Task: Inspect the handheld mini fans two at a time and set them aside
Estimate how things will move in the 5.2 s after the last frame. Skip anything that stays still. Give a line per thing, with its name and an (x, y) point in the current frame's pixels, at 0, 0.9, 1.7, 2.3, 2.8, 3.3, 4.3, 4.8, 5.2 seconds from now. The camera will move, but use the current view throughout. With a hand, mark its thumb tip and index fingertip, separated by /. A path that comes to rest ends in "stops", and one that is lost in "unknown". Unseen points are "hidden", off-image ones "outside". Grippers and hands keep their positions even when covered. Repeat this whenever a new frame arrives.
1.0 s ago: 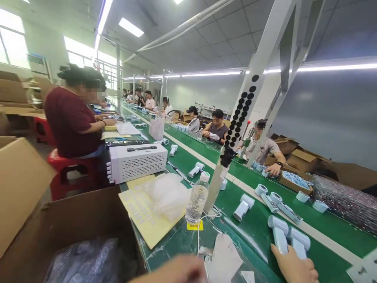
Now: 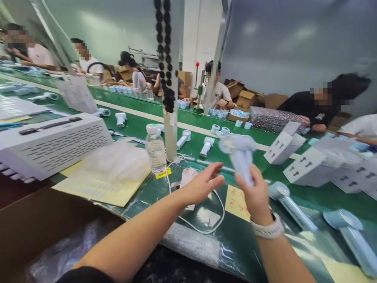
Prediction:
light blue handheld mini fan: (237, 156) (206, 157) (208, 157) (207, 157) (207, 154) (229, 160) (231, 158) (231, 159) (231, 161)
light blue handheld mini fan: (246, 151) (216, 155) (217, 153) (218, 153) (216, 151) (251, 163) (247, 163) (245, 165) (246, 167)
white charging cable: (203, 232) (208, 225) (205, 234) (204, 229) (208, 227) (209, 219) stops
left hand: (218, 172)/(219, 170) (192, 148)/(208, 159) (194, 156)/(210, 167) (193, 155)/(208, 166) (196, 152)/(209, 159) (222, 163)/(224, 167) (229, 180)/(227, 167) (229, 175)/(224, 169) (229, 174)/(224, 168)
right hand: (235, 175)/(240, 167) (213, 188)/(210, 195) (215, 190)/(212, 202) (218, 185)/(218, 200) (227, 181)/(223, 191) (236, 177)/(240, 172) (239, 180)/(238, 176) (239, 176)/(237, 179) (240, 175)/(238, 178)

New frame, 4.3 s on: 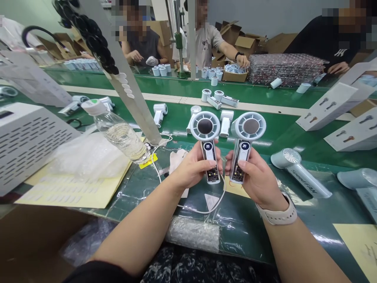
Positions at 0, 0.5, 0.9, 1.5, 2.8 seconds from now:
light blue handheld mini fan: (208, 145) (209, 144) (210, 144) (208, 149) (219, 151)
light blue handheld mini fan: (244, 145) (239, 148) (240, 147) (243, 149) (256, 153)
left hand: (219, 165)/(217, 145) (220, 156)/(214, 147) (220, 154)/(214, 146) (209, 143)/(206, 146) (223, 166)/(228, 147)
right hand: (234, 160)/(234, 154) (235, 155)/(232, 158) (235, 153)/(233, 155) (251, 142)/(235, 154) (265, 149)/(251, 150)

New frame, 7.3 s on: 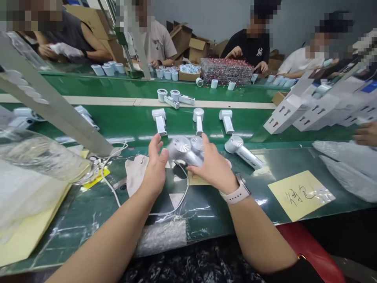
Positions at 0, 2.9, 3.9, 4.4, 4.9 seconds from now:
light blue handheld mini fan: (227, 120) (167, 161) (138, 153) (131, 155) (141, 157)
light blue handheld mini fan: (199, 119) (174, 149) (148, 145) (144, 147) (147, 146)
white charging cable: (165, 213) (168, 216) (157, 246) (159, 240) (161, 239)
right hand: (186, 171)/(201, 138) (181, 158)/(183, 163) (157, 180)/(163, 191) (161, 176)/(166, 188) (166, 171)/(173, 186)

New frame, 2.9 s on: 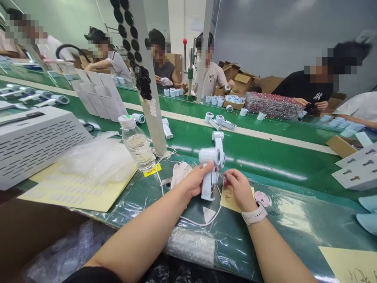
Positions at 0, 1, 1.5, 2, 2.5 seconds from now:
light blue handheld mini fan: (208, 172) (194, 158) (189, 158) (196, 162) (197, 159)
light blue handheld mini fan: (219, 164) (207, 155) (203, 155) (207, 156) (208, 155)
white charging cable: (199, 224) (193, 244) (193, 239) stops
left hand: (214, 162)/(215, 170) (181, 152)/(202, 162) (173, 146)/(196, 161) (181, 155)/(203, 165) (185, 152)/(203, 162)
right hand: (222, 174)/(221, 178) (207, 185)/(205, 197) (209, 183)/(207, 195) (213, 180)/(212, 197) (213, 177)/(206, 188)

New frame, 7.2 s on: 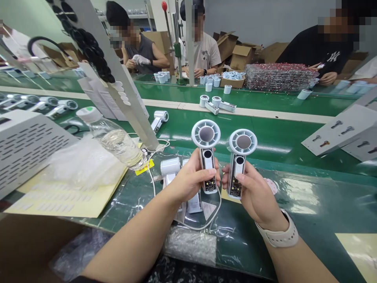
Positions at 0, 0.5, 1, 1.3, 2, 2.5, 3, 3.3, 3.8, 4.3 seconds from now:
light blue handheld mini fan: (207, 153) (208, 154) (211, 156) (211, 155) (213, 162) (215, 166) (218, 162) (222, 164) (220, 194) hidden
light blue handheld mini fan: (239, 160) (238, 162) (239, 163) (239, 163) (241, 169) (249, 173) (256, 168) (251, 168) (266, 194) (354, 196)
left hand: (219, 172)/(213, 155) (217, 168)/(212, 157) (219, 164)/(214, 160) (220, 165)/(213, 160) (209, 156)/(208, 158) (226, 176)/(222, 161) (217, 162)/(220, 156) (219, 165)/(217, 159) (224, 182)/(230, 177) unknown
right hand: (233, 171)/(230, 168) (232, 172)/(229, 168) (235, 168)/(231, 170) (234, 167)/(231, 170) (251, 158)/(229, 163) (254, 161)/(242, 173) (265, 161)/(251, 160) (256, 158)/(248, 148) (241, 203)/(247, 167) (312, 199)/(315, 181)

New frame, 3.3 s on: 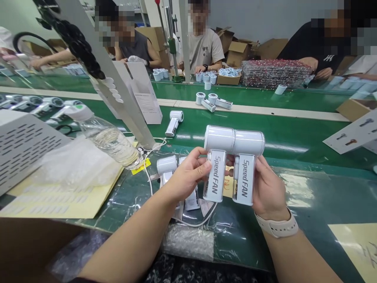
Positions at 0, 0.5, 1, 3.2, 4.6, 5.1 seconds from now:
light blue handheld mini fan: (217, 161) (216, 191) hidden hidden hidden hidden
light blue handheld mini fan: (246, 164) (260, 190) (344, 188) hidden hidden hidden
light blue handheld mini fan: (191, 200) (191, 200) (191, 200) (178, 148) (172, 147) (168, 152)
light blue handheld mini fan: (167, 170) (167, 170) (167, 170) hidden (192, 141) (189, 143)
white charging cable: (194, 226) (194, 226) (194, 226) (194, 226) (195, 233) (190, 237)
left hand: (215, 162)/(213, 157) (220, 179)/(226, 174) unknown
right hand: (251, 154)/(243, 145) (236, 199)/(242, 164) (304, 192)/(308, 175) (189, 143)/(190, 133) (195, 187)/(194, 191) (193, 189)/(194, 199)

